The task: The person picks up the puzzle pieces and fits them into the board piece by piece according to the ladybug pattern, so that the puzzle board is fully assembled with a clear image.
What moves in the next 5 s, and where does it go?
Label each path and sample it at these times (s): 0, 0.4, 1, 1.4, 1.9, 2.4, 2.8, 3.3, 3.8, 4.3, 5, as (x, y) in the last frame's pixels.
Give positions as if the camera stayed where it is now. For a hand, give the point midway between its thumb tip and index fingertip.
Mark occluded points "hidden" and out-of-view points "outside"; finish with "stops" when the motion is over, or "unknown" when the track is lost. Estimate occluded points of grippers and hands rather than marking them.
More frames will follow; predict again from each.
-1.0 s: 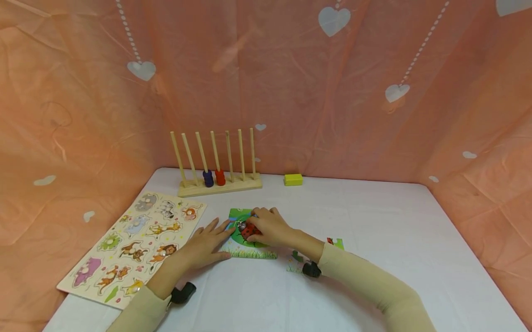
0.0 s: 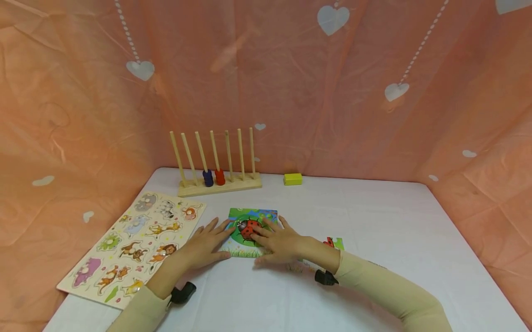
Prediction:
red and green puzzle piece: (335, 243) (335, 243) (335, 243) (334, 244) (335, 243) (334, 243) (335, 244) (298, 235) (265, 228) stops
right hand: (250, 248) (271, 239) (332, 246) (333, 245) (333, 245) (333, 247) (333, 243) (294, 231) (263, 225) (260, 233) (258, 233)

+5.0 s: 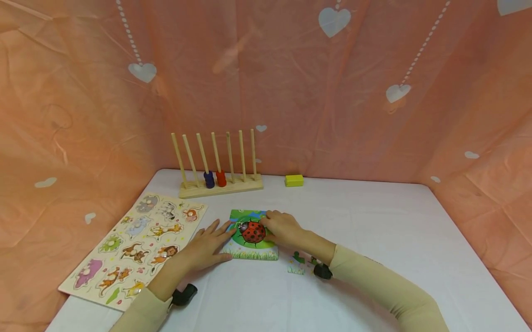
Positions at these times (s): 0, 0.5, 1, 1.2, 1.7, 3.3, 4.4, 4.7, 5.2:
blue and green corner puzzle piece: (296, 264) (296, 264) hidden hidden hidden (294, 262) (237, 243) stops
right hand: (259, 235) (261, 237) (261, 254) (259, 255) (260, 256) (289, 266) (233, 237) stops

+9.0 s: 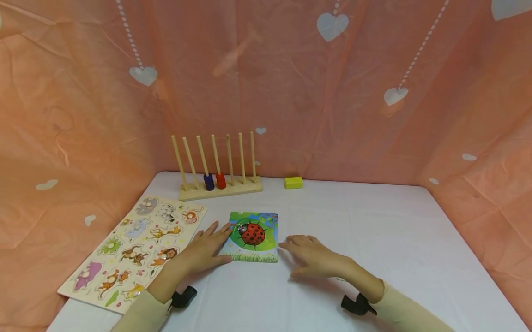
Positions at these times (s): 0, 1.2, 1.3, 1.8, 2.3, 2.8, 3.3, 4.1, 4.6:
puzzle piece with ladybug legs and grass: hidden (318, 268) (318, 268) (318, 270) (314, 277) (281, 254) (255, 244) (253, 246) (251, 248)
right hand: (281, 261) (318, 270) (318, 271) (319, 271) (313, 276) (283, 253) (256, 239) (248, 244) (246, 249)

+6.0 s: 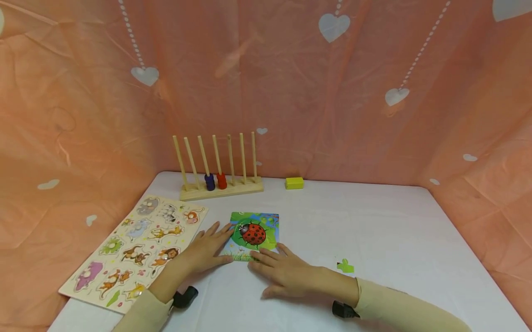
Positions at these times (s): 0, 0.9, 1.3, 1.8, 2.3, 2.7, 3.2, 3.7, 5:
lime green corner puzzle piece: (346, 267) (346, 267) (346, 269) (345, 271) (346, 273) (347, 274) (348, 274) (336, 269) (271, 247)
right hand: (251, 279) (245, 275) (268, 270) (333, 272) (337, 274) (337, 275) (339, 279) (328, 265) (266, 245)

